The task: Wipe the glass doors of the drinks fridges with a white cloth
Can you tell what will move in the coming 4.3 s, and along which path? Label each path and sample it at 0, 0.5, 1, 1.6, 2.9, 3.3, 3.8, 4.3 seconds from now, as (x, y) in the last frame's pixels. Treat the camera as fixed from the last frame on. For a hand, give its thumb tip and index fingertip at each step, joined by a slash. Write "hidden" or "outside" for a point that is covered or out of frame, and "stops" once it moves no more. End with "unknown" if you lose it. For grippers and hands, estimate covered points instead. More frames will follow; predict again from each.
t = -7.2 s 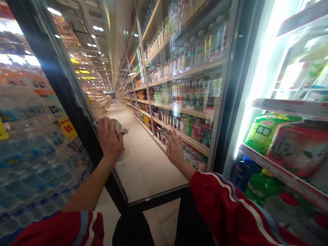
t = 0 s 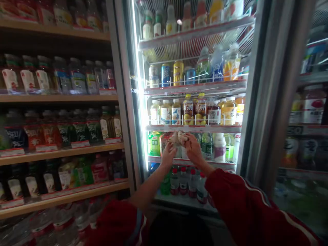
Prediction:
white cloth: (178, 139) (178, 155) (181, 145) (177, 147) (199, 134) (220, 136) (242, 135) (235, 129)
left hand: (177, 148)/(175, 142) (168, 152)/(165, 151) (180, 149)/(178, 145) (180, 152)/(179, 149) (178, 161)/(182, 149) (189, 161)/(194, 149) (201, 164)/(207, 151) (179, 153)/(181, 140)

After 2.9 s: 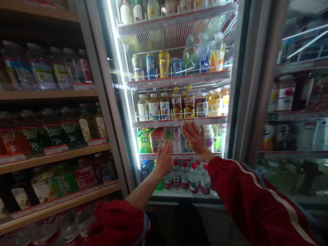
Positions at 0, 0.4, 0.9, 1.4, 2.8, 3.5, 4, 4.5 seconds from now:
white cloth: (189, 128) (209, 128) (229, 126) (222, 120) (133, 137) (138, 148) (154, 144) (161, 143)
left hand: (169, 157)/(173, 144) (181, 156)/(185, 143) (192, 158)/(197, 144) (170, 148)/(172, 135) (127, 167)/(126, 153) (136, 175)/(136, 161) (148, 171)/(148, 157) (154, 168)/(154, 154)
right hand: (185, 137)/(181, 130) (203, 135)/(201, 127) (221, 134)/(224, 124) (212, 127)/(216, 117) (135, 145)/(127, 140) (142, 155)/(133, 151) (155, 151)/(148, 146) (162, 152)/(155, 145)

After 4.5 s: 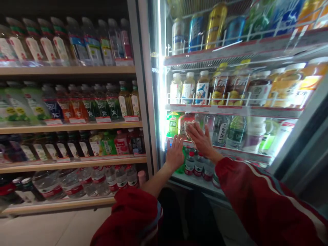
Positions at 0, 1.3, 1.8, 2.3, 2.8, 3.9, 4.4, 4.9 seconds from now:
white cloth: (192, 129) (216, 129) (236, 137) (278, 136) (294, 144) (221, 105) (184, 107) (172, 111)
left hand: (181, 152)/(183, 139) (199, 150)/(204, 136) (214, 156)/(221, 145) (232, 164)/(243, 152) (232, 161)/(242, 148) (181, 137)/(182, 124) (167, 138)/(166, 125) (163, 141)/(161, 128)
right hand: (191, 138)/(185, 130) (213, 140)/(208, 131) (231, 147)/(227, 138) (265, 146)/(269, 134) (280, 149)/(294, 137) (213, 116)/(214, 106) (181, 116)/(177, 107) (172, 120)/(165, 112)

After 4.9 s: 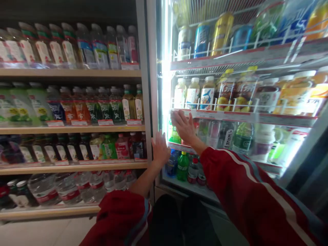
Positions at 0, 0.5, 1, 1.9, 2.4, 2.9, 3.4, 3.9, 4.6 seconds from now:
white cloth: (177, 116) (176, 119) (185, 128) (194, 118) (194, 122) (189, 126) (181, 123) (177, 123) (191, 127)
left hand: (167, 147)/(165, 133) (165, 151)/(164, 138) (186, 135)/(182, 125) (203, 129)/(201, 120) (201, 132)/(200, 121) (195, 137)/(193, 126) (190, 132)/(187, 121) (186, 132)/(181, 122) (192, 142)/(190, 128)
right hand: (176, 125)/(170, 117) (177, 129)/(170, 121) (186, 136)/(183, 125) (216, 124)/(213, 114) (216, 124)/(214, 115) (213, 129)/(210, 121) (213, 133)/(210, 123) (212, 138)/(209, 127) (192, 137)/(187, 128)

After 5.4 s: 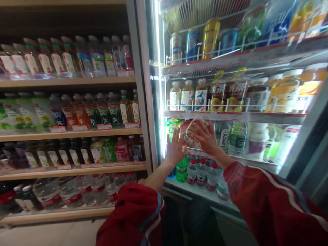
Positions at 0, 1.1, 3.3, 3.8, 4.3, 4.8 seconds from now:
white cloth: (194, 128) (215, 123) (294, 89) (251, 90) (211, 95) (180, 99)
left hand: (184, 146)/(184, 132) (203, 141)/(204, 126) (203, 130)/(198, 115) (187, 126)/(184, 114) (174, 131)/(171, 119) (169, 135)/(167, 124)
right hand: (193, 135)/(188, 131) (210, 131)/(205, 124) (280, 93)/(299, 76) (237, 99)/(244, 86) (203, 105)/(202, 93) (176, 108)/(171, 100)

